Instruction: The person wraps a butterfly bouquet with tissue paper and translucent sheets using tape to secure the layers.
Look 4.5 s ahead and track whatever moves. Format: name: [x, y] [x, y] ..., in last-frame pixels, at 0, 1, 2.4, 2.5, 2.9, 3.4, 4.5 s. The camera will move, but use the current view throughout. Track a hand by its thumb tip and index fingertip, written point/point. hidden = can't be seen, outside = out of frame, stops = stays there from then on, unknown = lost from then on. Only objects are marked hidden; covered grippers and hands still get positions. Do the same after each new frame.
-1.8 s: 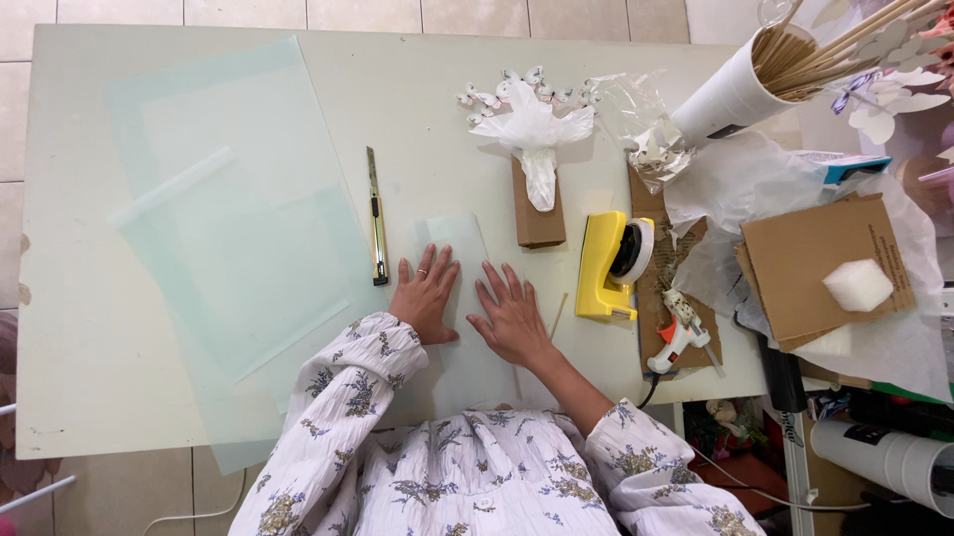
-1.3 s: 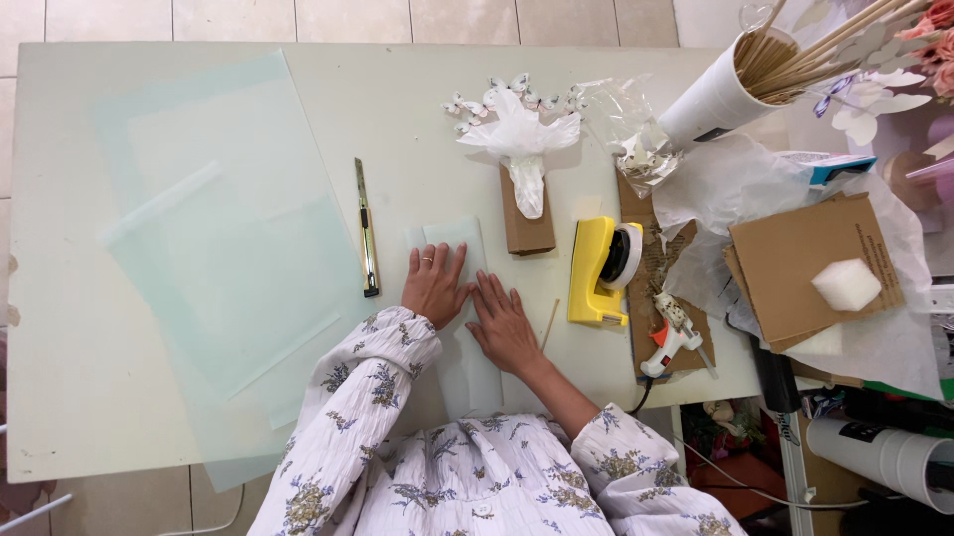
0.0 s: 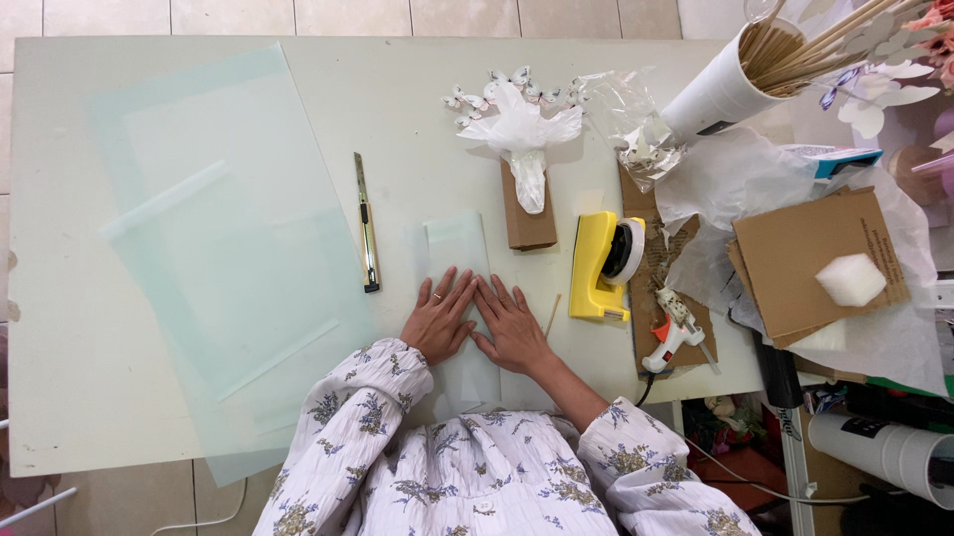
left hand: [473, 324]/[477, 281] [482, 328]/[477, 275] [484, 349]/[479, 274] [484, 349]/[479, 273] [484, 354]/[481, 274] [484, 354]/[480, 275] [481, 313]/[469, 281]
right hand: [472, 332]/[470, 290] [475, 265]/[467, 236] [611, 321]/[613, 322] [612, 324]/[615, 323] [508, 335]/[503, 324] [477, 321]/[486, 295] [528, 175]/[570, 173]

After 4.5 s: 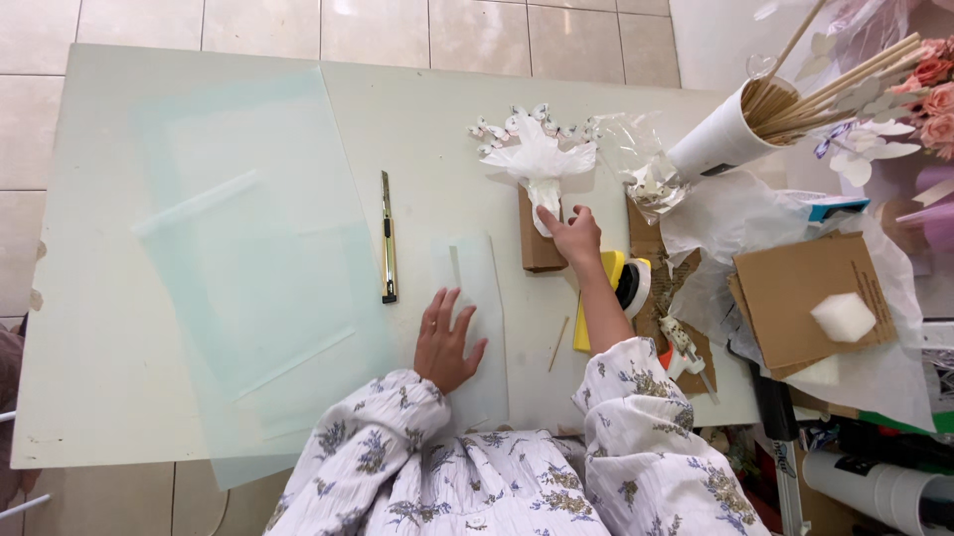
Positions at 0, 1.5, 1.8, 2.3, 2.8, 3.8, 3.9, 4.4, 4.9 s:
butterfly bouquet with white tissue and cardboard base: [543, 185] [479, 283] [479, 278] [478, 281] [480, 284] [477, 301] stops
folded pale blue translucent sheet: [473, 329] [461, 211] [459, 210] [455, 214] [460, 218] [458, 232] stops
left hand: [483, 339]/[473, 307] [454, 304]/[444, 247] [453, 303]/[439, 246] [450, 308]/[436, 267] [449, 314]/[430, 293] [452, 330]/[441, 319] [454, 330]/[443, 319] [447, 328]/[442, 322] [480, 330]/[456, 327]
right hand: [538, 207]/[578, 209] [474, 312]/[485, 316] [472, 313]/[485, 321] [478, 313]/[490, 313] [479, 316]/[489, 316] [481, 330]/[492, 330] [482, 332]/[492, 329] [478, 334]/[501, 315] [472, 331]/[491, 321]

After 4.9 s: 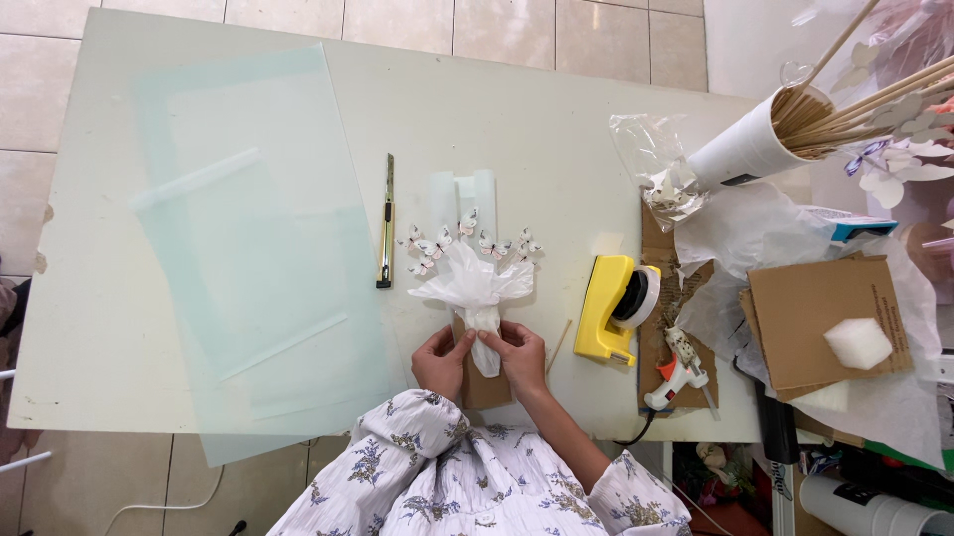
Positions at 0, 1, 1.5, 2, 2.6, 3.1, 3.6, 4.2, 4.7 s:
butterfly bouquet with white tissue and cardboard base: [479, 305] [482, 292] [482, 295] [479, 298] [488, 285] [476, 285] [468, 299] stops
folded pale blue translucent sheet: [465, 231] [493, 218] [496, 219] [493, 220] [526, 202] [528, 206] [532, 223] [547, 230] [548, 236]
left hand: [480, 331]/[456, 325] [473, 321]/[448, 304] [477, 315]/[461, 307] [470, 319]/[437, 299] [485, 324]/[462, 283] [491, 319]/[445, 282] [467, 328]/[435, 293] [477, 331]/[442, 297] [477, 338]/[438, 304]
right hand: [471, 332]/[492, 321] [472, 321]/[496, 317] [475, 326]/[488, 321] [469, 328]/[506, 316] [493, 334]/[499, 306] [486, 337]/[483, 316] [572, 257]/[612, 252] [587, 229]/[622, 206] [611, 228]/[639, 221]

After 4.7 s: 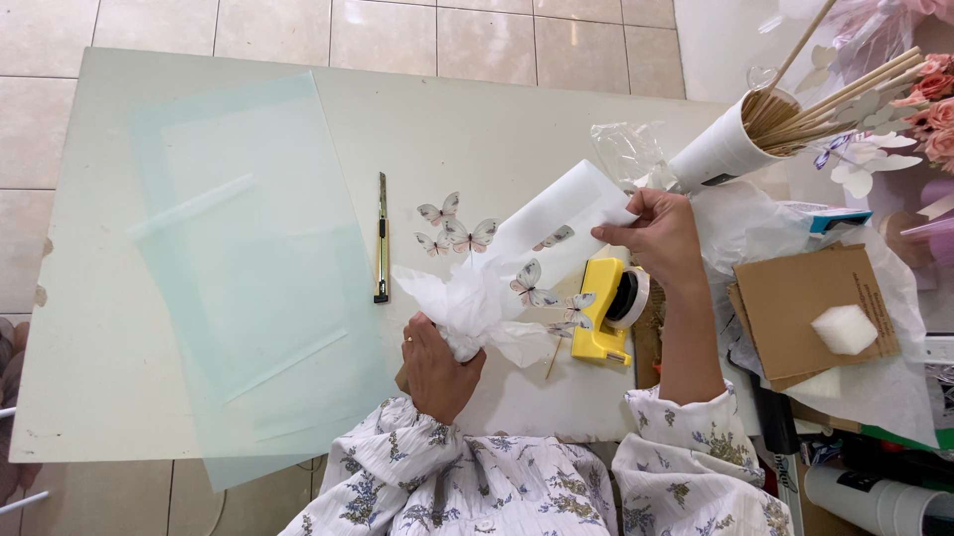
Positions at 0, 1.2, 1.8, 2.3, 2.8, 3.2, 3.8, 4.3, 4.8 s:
butterfly bouquet with white tissue and cardboard base: [467, 311] [466, 309] [468, 313] [473, 323] [481, 335] [469, 332] [451, 318] [459, 319] [447, 302]
folded pale blue translucent sheet: [537, 241] [535, 237] [529, 240] [540, 253] [552, 261] [541, 255] [512, 242] [530, 247] [493, 229]
left hand: [474, 344]/[434, 313] [474, 345]/[428, 314] [472, 349]/[434, 314] [471, 359]/[439, 321] [479, 364]/[453, 323] [471, 363]/[437, 327] [454, 349]/[420, 319] [464, 354]/[430, 321] [453, 345]/[421, 308]
right hand: [597, 230]/[622, 222] [592, 219]/[596, 198] [568, 194]/[596, 130] [554, 210]/[555, 201] [551, 197]/[558, 195] [567, 196]/[587, 175] [575, 220]/[578, 186] [541, 186]/[555, 149] [536, 204]/[564, 183]

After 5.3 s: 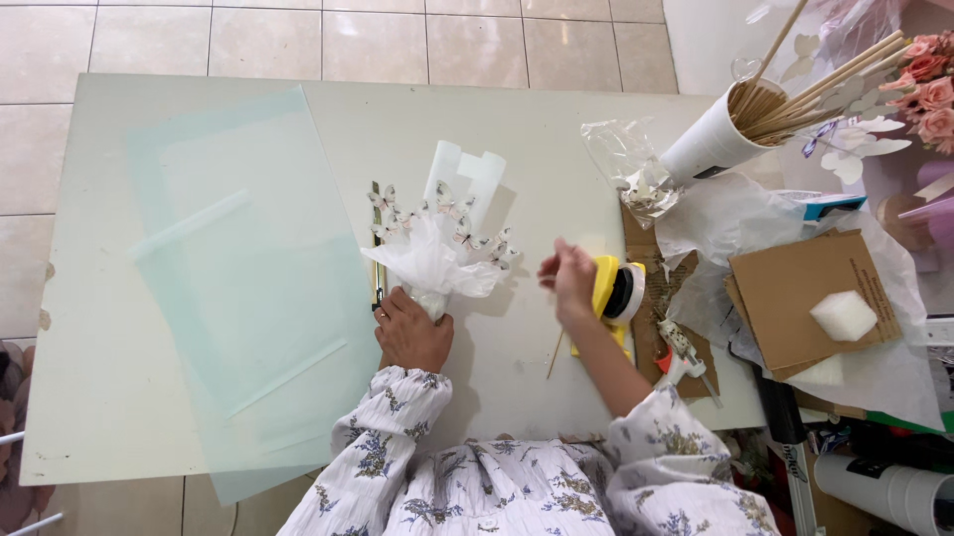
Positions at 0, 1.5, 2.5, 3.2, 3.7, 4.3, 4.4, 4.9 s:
butterfly bouquet with white tissue and cardboard base: [432, 277] [454, 276] [450, 270] [487, 282] stops
folded pale blue translucent sheet: [456, 205] [483, 197] [475, 191] [520, 203] [521, 205] [526, 205] [522, 204] [521, 198]
left hand: [441, 321]/[400, 294] [465, 310]/[421, 286] [472, 305]/[427, 283] [511, 322]/[467, 294] [513, 322]/[468, 293] [507, 321]/[461, 291] [507, 321]/[460, 290] [512, 327]/[476, 300]
right hand: [561, 239]/[554, 257] [615, 329]/[619, 333] [603, 366]/[602, 369] [531, 337]/[542, 302] [511, 308]/[529, 277] [511, 304]/[532, 284] [509, 299]/[531, 278] [519, 304]/[537, 296]

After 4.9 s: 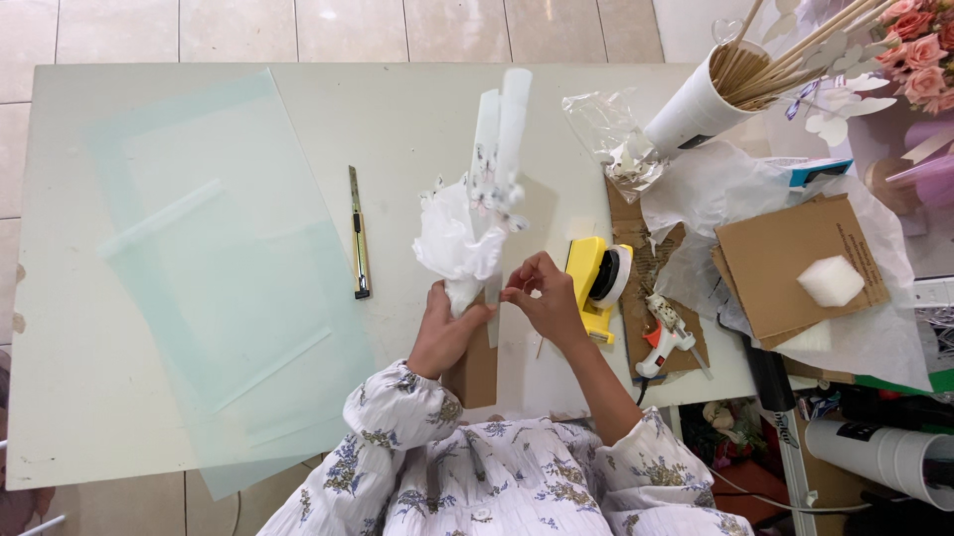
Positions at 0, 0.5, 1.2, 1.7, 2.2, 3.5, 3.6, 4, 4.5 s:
butterfly bouquet with white tissue and cardboard base: [464, 268] [442, 275] [445, 269] [474, 287] [478, 298] [468, 298] [466, 296] [467, 294] [466, 287]
folded pale blue translucent sheet: [496, 179] [467, 197] [459, 202] [488, 221] [490, 230] [474, 223] [468, 218] [470, 222] [484, 215]
left hand: [493, 311]/[457, 285] [470, 309]/[461, 275] [468, 301]/[453, 278] [451, 299]/[504, 302] [446, 317]/[519, 308] [424, 323]/[503, 324] [417, 321]/[502, 323] [431, 319]/[503, 316] [456, 316]/[479, 298]
right hand: [500, 287]/[519, 278] [601, 319]/[609, 330] [592, 354]/[590, 360] [560, 370]/[560, 369] [535, 338]/[547, 314] [500, 308]/[520, 308] [510, 306]/[521, 305] [506, 310]/[490, 311] [513, 291]/[505, 297]

